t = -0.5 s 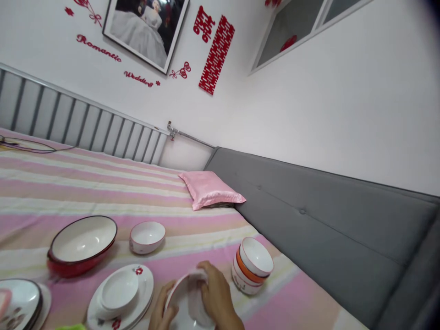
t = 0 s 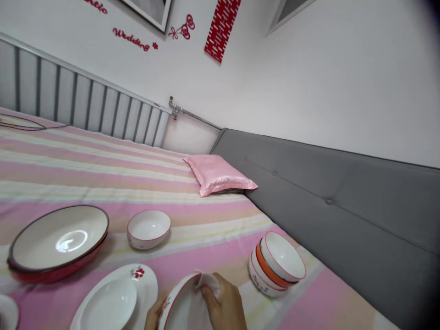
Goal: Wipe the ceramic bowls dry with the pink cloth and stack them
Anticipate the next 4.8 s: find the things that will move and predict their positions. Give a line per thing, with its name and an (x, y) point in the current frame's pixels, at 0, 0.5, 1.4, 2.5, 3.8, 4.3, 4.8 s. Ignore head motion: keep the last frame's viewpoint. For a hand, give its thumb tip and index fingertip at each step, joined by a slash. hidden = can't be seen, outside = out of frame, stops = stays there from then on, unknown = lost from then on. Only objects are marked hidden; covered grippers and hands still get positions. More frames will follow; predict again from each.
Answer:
white ceramic bowl with red rim: (187, 304) (178, 311) (204, 302) (213, 314) (215, 316) outside outside
pink cloth: (208, 286) (211, 297) (218, 318) (230, 316) (228, 315) (230, 321) (242, 319)

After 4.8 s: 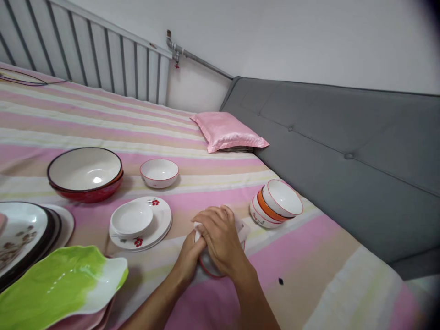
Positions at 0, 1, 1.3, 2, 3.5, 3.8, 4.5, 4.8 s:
white ceramic bowl with red rim: (214, 249) (212, 235) (205, 225) (203, 220) (204, 224) (205, 224) (218, 253) (209, 306)
pink cloth: (230, 229) (222, 231) (216, 228) (227, 231) (215, 237) (216, 237) (235, 257) (230, 299)
left hand: (210, 232)/(214, 230) (204, 233)/(207, 218) (200, 229)/(195, 215) (218, 240)/(187, 213) (195, 225)/(195, 223) (197, 223)/(197, 220) (211, 251)/(211, 239) (197, 317)/(201, 276)
right hand: (200, 223)/(191, 222) (226, 213)/(219, 208) (220, 213)/(218, 207) (196, 230)/(194, 223) (211, 225)/(207, 215) (211, 223)/(208, 215) (228, 256)/(225, 244) (228, 304)/(223, 280)

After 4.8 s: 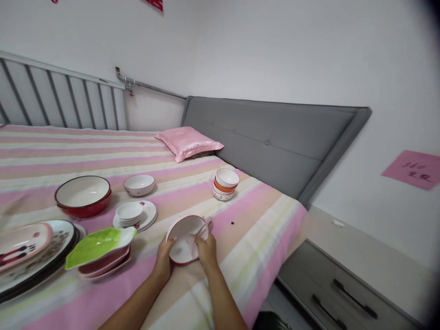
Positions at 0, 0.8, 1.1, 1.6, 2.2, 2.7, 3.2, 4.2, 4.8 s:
white ceramic bowl with red rim: (186, 239) (169, 274) (168, 271) (160, 267) (162, 271) (163, 266) (164, 274) (171, 259) (169, 267)
pink cloth: (199, 237) (193, 260) (193, 259) (180, 264) (208, 268) (173, 270) (189, 272) (186, 271) (183, 294)
left hand: (178, 235)/(180, 227) (156, 268)/(166, 255) (154, 262)/(165, 254) (146, 259)/(161, 255) (151, 261)/(160, 258) (153, 263)/(161, 259) (159, 267)/(163, 262) (154, 260)/(159, 255) (155, 262)/(161, 251)
right hand: (198, 238)/(195, 230) (189, 271)/(185, 259) (189, 264)/(188, 254) (167, 295)/(186, 251) (218, 263)/(222, 254) (146, 294)/(145, 272) (165, 310)/(159, 281) (168, 291)/(165, 274) (145, 306)/(148, 280)

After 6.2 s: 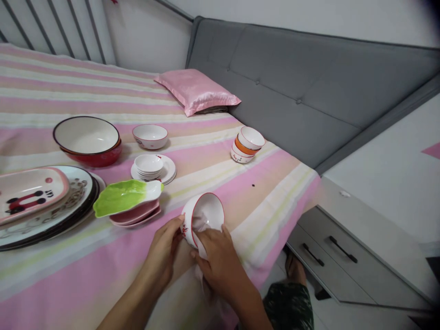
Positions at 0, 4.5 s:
right hand: (194, 253)/(189, 232) (234, 232)/(228, 232)

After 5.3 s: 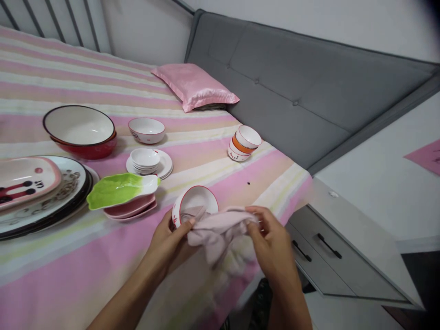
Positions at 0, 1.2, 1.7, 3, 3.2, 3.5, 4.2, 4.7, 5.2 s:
white ceramic bowl with red rim: (195, 210) (198, 229) (201, 234) (203, 239) (205, 234) (208, 227) (197, 238) (202, 228) (194, 236)
pink cloth: (219, 231) (200, 216) (200, 208) (205, 229) (211, 218) (219, 217) (187, 231) (212, 218) (184, 234)
left hand: (196, 218)/(189, 204) (201, 240)/(200, 219) (204, 248)/(202, 222) (199, 252)/(206, 217) (195, 253)/(202, 213) (196, 251)/(201, 209) (198, 247)/(201, 228) (191, 249)/(200, 209) (201, 242)/(201, 217)
right hand: (248, 223)/(245, 213) (184, 232)/(184, 214) (202, 213)/(191, 207) (219, 229)/(196, 214) (219, 219)/(201, 207) (219, 214)/(211, 199) (197, 220)/(181, 217) (212, 218)/(204, 207) (196, 222)/(180, 217)

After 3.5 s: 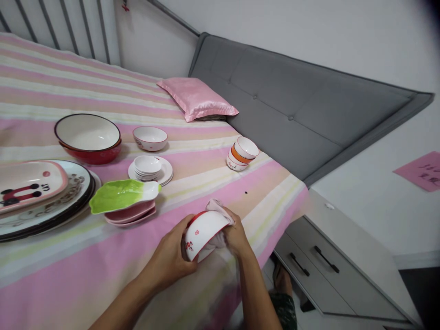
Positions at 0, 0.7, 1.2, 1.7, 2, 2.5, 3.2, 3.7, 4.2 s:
white ceramic bowl with red rim: (206, 235) (196, 244) (200, 235) (193, 242) (194, 236) (198, 236) (195, 234) (194, 235) (188, 240)
pink cloth: (217, 225) (186, 237) (211, 226) (184, 240) (204, 223) (217, 216) (211, 218) (209, 221) (188, 229)
left hand: (194, 258)/(200, 216) (196, 253)/(200, 235) (190, 256)/(199, 216) (199, 249)/(201, 224) (189, 252)/(194, 217) (191, 254)/(195, 216) (192, 250)/(195, 213) (192, 250)/(192, 209) (191, 250)/(195, 231)
right hand: (217, 222)/(210, 206) (196, 226)/(182, 223) (211, 225)/(203, 214) (196, 228)/(180, 223) (210, 229)/(196, 211) (212, 223)/(207, 209) (210, 226)/(201, 211) (212, 227)/(202, 212) (200, 232)/(186, 217)

